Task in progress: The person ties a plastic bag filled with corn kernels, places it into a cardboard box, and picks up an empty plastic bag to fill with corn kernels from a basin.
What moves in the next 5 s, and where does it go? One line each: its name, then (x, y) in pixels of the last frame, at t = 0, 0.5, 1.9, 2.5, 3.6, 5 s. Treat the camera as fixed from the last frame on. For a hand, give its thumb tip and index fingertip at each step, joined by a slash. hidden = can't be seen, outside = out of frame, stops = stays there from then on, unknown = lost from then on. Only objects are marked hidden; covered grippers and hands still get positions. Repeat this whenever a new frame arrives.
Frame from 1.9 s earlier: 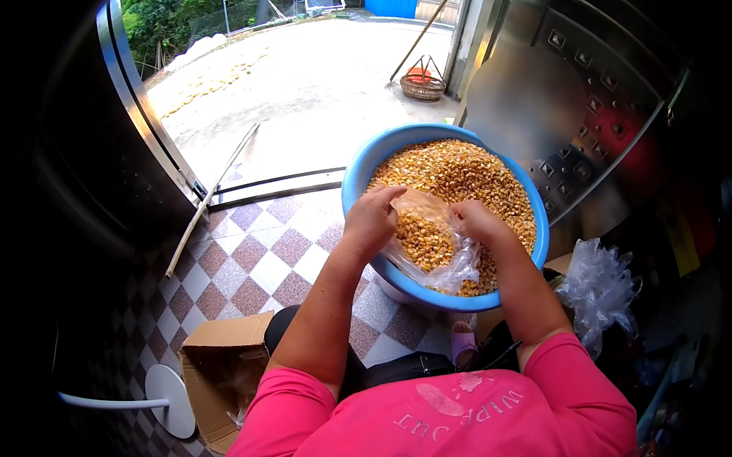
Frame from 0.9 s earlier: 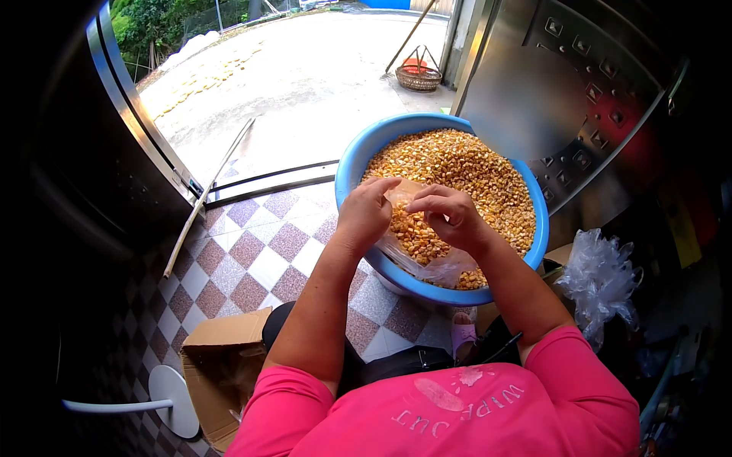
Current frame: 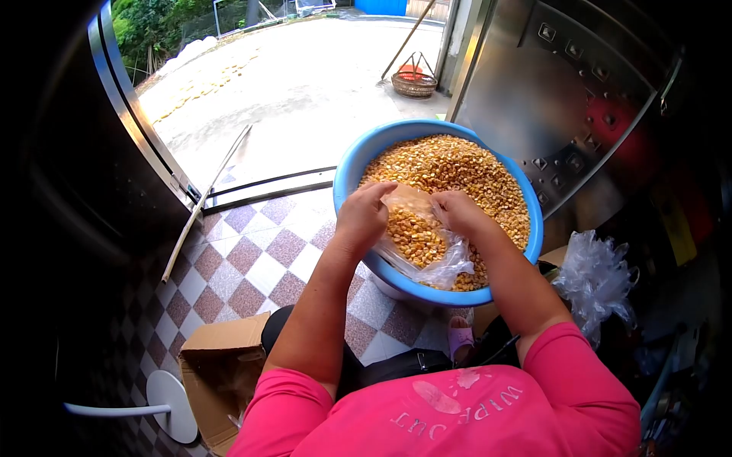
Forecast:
right hand: (434, 211)/(430, 207) (435, 190)/(432, 182) (441, 211)/(437, 206) (416, 213)/(406, 207) (442, 220)/(439, 218) (421, 210)/(404, 192)

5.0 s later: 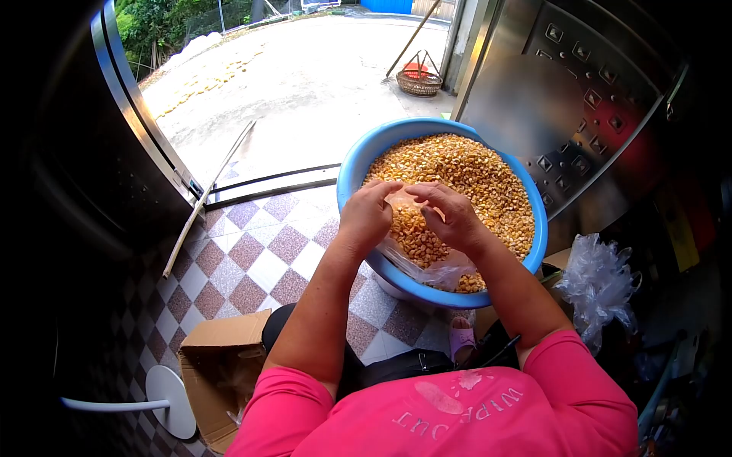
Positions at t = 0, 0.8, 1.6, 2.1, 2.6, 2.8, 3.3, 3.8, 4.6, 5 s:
right hand: (425, 210)/(409, 192) (447, 203)/(445, 200) (429, 235)/(419, 230) (449, 191)/(445, 186) (441, 223)/(440, 222) (445, 201)/(443, 198) (423, 214)/(416, 210) (446, 205)/(436, 203) (449, 200)/(445, 196) (417, 207)/(407, 199)

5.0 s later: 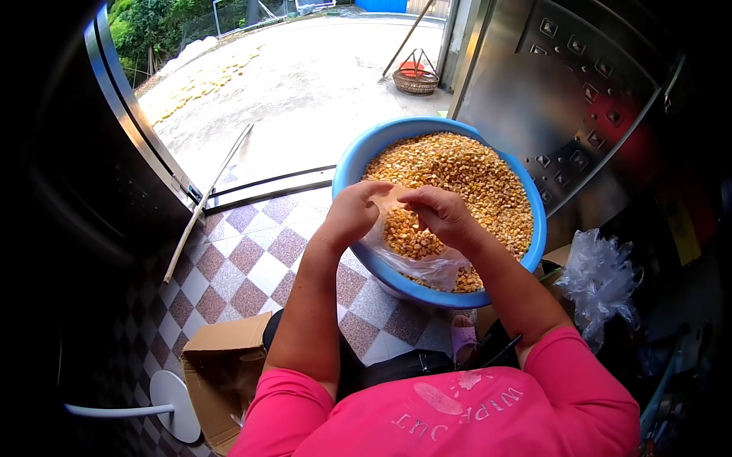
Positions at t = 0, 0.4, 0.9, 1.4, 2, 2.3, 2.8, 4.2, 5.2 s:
clear plastic bag of corn kernels: (414, 238) (411, 236) (413, 233) (412, 234) (415, 234) (414, 233) (416, 235) (413, 219) (409, 210)
left hand: (369, 202)/(387, 185) (361, 204)/(380, 187) (359, 203)/(378, 184) (362, 201)/(379, 184) (360, 202)/(379, 183) (363, 200)/(382, 180) (363, 203)/(382, 183) (370, 177)/(371, 176) (368, 170)/(372, 173)
right hand: (412, 207)/(402, 200) (418, 206)/(408, 195) (440, 219)/(437, 215) (437, 204)/(434, 200) (438, 217)/(434, 213) (441, 219)/(438, 221) (425, 184)/(422, 181) (480, 181)/(477, 182) (471, 164)/(461, 167)

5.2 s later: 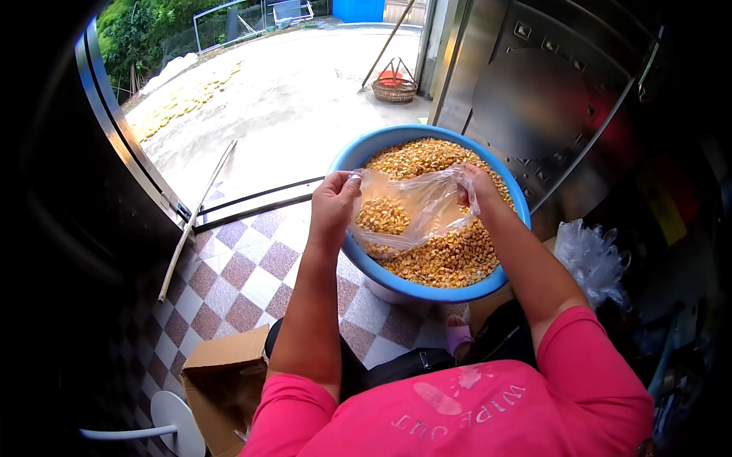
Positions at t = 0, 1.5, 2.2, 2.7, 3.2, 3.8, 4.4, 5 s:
clear plastic bag of corn kernels: (398, 214) (413, 223) (393, 218) (393, 218) (397, 212) (394, 212) stops
left hand: (357, 177)/(361, 181) (416, 231)/(416, 228) (359, 180)/(358, 188) (352, 177)/(358, 186) (358, 193)/(345, 175) (423, 259)/(429, 233) (429, 254)/(435, 237) (367, 200)/(337, 182)
right hand: (453, 166)/(444, 170) (444, 140)/(429, 136) (399, 193)/(389, 189) (400, 197)/(393, 192) (424, 194)/(421, 185) (427, 167)/(422, 161) (394, 209)/(388, 207) (404, 205)/(391, 199)

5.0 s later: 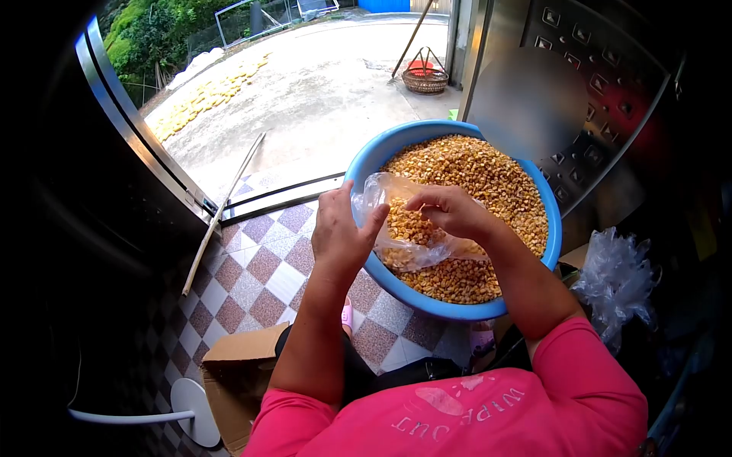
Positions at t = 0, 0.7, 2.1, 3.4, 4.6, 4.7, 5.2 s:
left hand: (382, 209)/(351, 188) (361, 192)/(371, 198) (369, 193)/(379, 201) (373, 194)/(382, 201) (348, 191)/(355, 194) (351, 190)/(358, 193) (355, 188)/(367, 193)
right hand: (424, 212)/(410, 205) (444, 214)/(442, 209) (421, 199)/(412, 193) (409, 203)/(401, 202) (404, 277)/(393, 271) (406, 271)/(397, 266) (441, 207)/(439, 198)

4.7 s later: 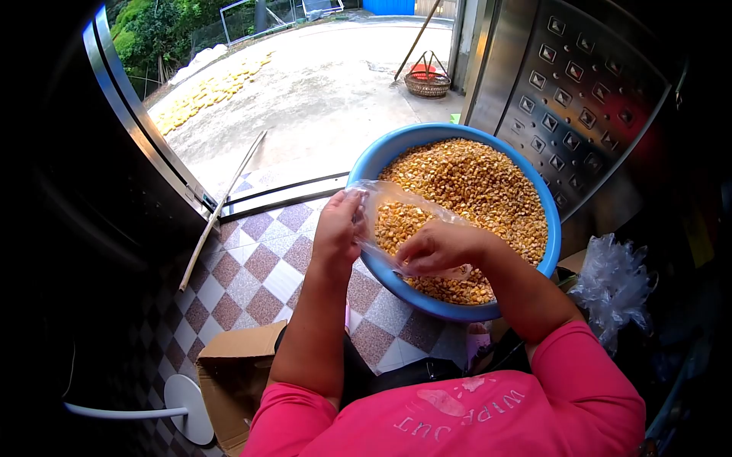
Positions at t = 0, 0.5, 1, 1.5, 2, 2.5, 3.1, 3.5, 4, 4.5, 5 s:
left hand: (356, 188)/(364, 192) (361, 186)/(373, 192) (364, 187)/(376, 192) (365, 190)/(380, 192) (368, 186)/(380, 190) (367, 187)/(379, 188) (367, 192)/(381, 193) stops
right hand: (410, 271)/(400, 266) (444, 209)/(442, 200) (448, 187)/(447, 188) (407, 204)/(399, 204) (406, 213)/(393, 206) (446, 179)/(441, 173) (449, 192)/(446, 191) (420, 208)/(412, 204) (415, 208)/(408, 198) (415, 209)/(406, 199) (448, 197)/(443, 189)

